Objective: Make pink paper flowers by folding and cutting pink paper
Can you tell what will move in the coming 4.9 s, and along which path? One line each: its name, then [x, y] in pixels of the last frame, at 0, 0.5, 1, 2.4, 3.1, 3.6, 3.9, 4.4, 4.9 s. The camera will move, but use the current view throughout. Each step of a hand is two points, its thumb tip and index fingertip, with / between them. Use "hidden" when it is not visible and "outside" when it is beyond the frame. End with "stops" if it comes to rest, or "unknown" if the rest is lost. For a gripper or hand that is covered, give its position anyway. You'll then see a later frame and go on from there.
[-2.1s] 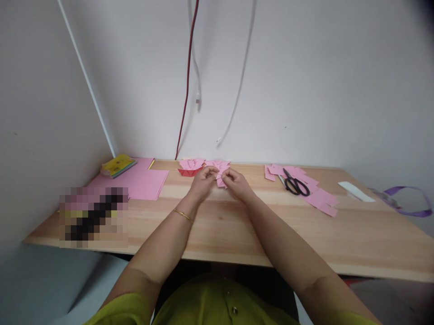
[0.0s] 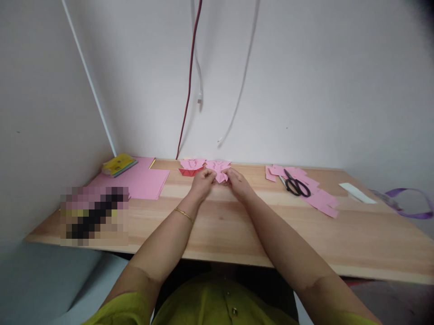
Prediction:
right hand: [226, 171]/[221, 174] [223, 176]/[223, 179] stops

